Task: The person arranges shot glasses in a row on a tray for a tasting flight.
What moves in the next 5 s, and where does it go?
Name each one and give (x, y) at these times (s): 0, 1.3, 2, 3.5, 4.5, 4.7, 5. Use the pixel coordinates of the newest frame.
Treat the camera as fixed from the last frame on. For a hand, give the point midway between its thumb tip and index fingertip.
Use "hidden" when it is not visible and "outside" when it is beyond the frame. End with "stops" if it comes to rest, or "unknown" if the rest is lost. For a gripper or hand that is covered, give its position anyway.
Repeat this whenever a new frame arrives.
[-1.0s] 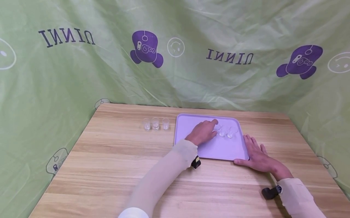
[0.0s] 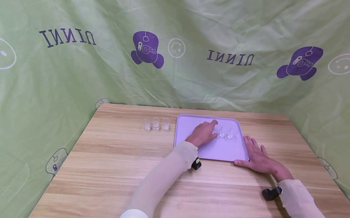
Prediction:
left hand: (218, 129) (213, 126) (199, 128) (153, 119) (149, 121) stops

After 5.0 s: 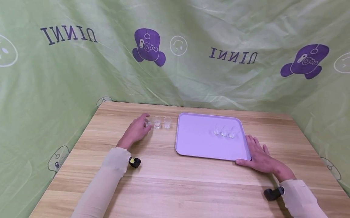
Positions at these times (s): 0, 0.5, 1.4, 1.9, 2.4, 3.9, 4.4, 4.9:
clear shot glass: (148, 122) (148, 122) (146, 121) (144, 118) (148, 116) (173, 124) (187, 126) (194, 128)
left hand: (150, 120) (149, 121) (147, 119) (146, 116) (150, 113) (177, 124) (190, 127) (197, 129)

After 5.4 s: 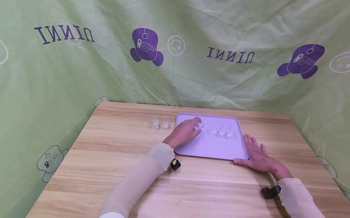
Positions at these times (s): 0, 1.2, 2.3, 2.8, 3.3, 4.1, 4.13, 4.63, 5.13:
clear shot glass: (199, 125) (208, 126) stops
left hand: (202, 126) (210, 125) (209, 124) (207, 123) (203, 123) (183, 121) (182, 121) (169, 118) (158, 116)

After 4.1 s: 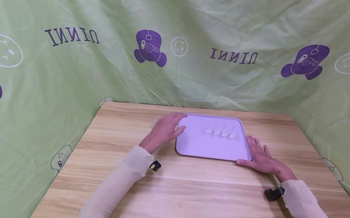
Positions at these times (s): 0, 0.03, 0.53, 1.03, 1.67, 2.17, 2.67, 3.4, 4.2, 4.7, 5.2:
clear shot glass: (158, 122) (158, 122) (158, 122) (158, 122) (158, 122) (158, 122) (158, 122) (157, 121) (155, 120) (160, 117) (169, 118)
left hand: (186, 122) (185, 121) (172, 118) (161, 117) (158, 118) (159, 119) (159, 121) (159, 121) (157, 118) (162, 116) (170, 119)

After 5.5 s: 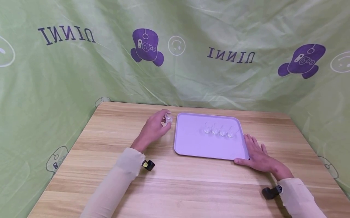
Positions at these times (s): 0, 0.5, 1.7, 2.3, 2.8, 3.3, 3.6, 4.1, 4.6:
clear shot glass: (168, 118) (179, 118) (198, 125) (201, 126) stops
left hand: (170, 119) (180, 120) (199, 125) (202, 127) (201, 126) (200, 126) (199, 125) (193, 119) (178, 115)

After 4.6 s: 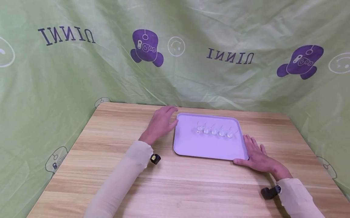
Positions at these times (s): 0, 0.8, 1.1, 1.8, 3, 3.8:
clear shot glass: (166, 123) (166, 123) (166, 123) (165, 123) (179, 120) (189, 124)
left hand: (178, 115) (168, 115) (167, 117) (167, 123) (181, 119) (191, 124)

